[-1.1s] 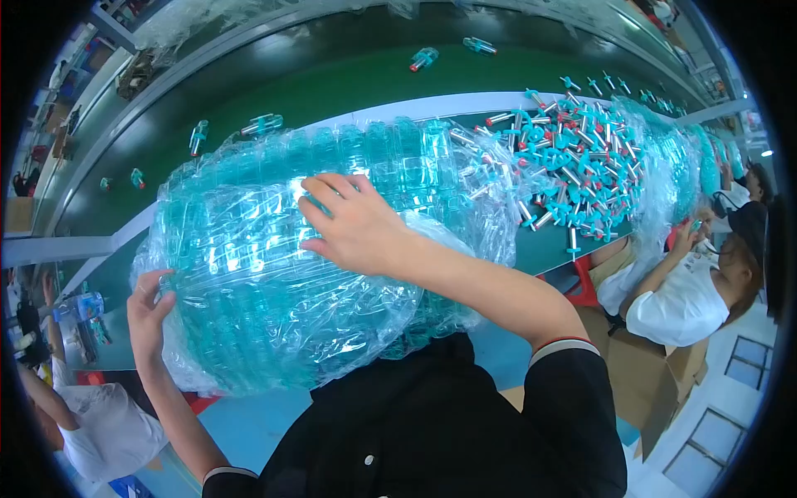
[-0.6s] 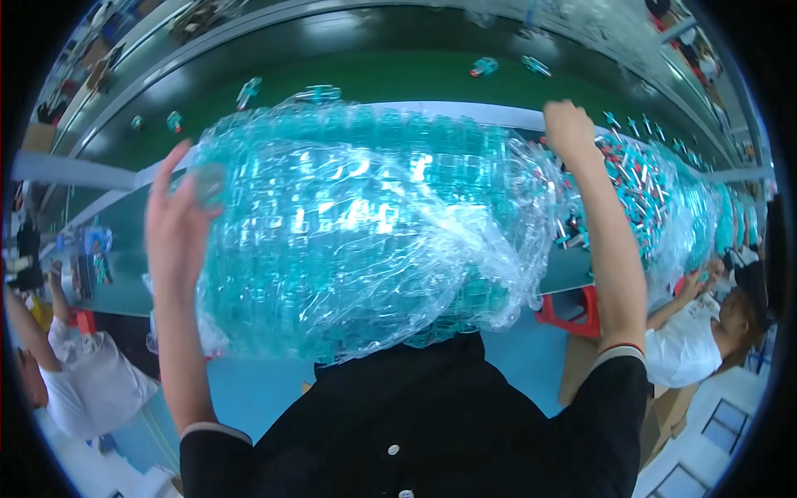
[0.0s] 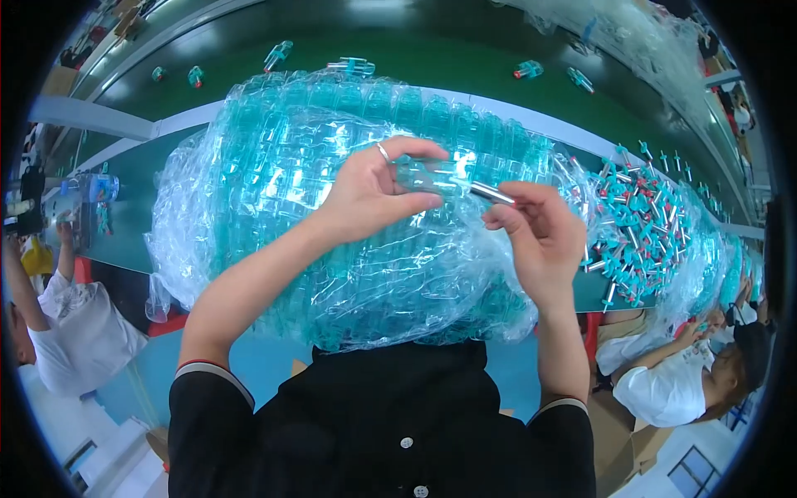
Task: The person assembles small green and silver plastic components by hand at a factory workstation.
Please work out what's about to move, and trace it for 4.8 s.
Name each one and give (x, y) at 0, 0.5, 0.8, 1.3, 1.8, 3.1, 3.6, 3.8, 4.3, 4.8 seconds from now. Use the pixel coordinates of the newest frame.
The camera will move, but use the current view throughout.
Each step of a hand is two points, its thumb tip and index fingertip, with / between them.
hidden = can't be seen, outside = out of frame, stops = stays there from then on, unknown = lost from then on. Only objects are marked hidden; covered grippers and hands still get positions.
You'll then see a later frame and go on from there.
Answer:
clear teal plastic shell: (427, 178) (412, 183) (413, 178) (407, 178) (408, 178) (425, 207) (418, 196) (415, 200) stops
silver rod component with teal collar: (486, 192) (530, 164) (606, 186) (683, 231) hidden hidden hidden hidden hidden hidden
silver rod component with teal collar and red tip: hidden hidden hidden hidden (665, 207) (464, 206) (452, 201) (449, 204) stops
left hand: (431, 202)/(442, 153) (416, 209)/(429, 165) (419, 204)/(429, 161) (407, 203)/(419, 162) (407, 200)/(420, 160) (440, 226)/(455, 183) (433, 220)/(444, 180) (428, 221)/(446, 183) (426, 227)/(447, 191) (426, 228)/(447, 190)
right hand: (500, 206)/(504, 187) (549, 180)/(554, 175) (624, 191)/(627, 194) (683, 235)/(686, 228) (663, 216)/(667, 207) (467, 217)/(469, 201) (473, 215)/(471, 205) (472, 217)/(468, 209) (469, 218)/(464, 210) (466, 218)/(461, 211)

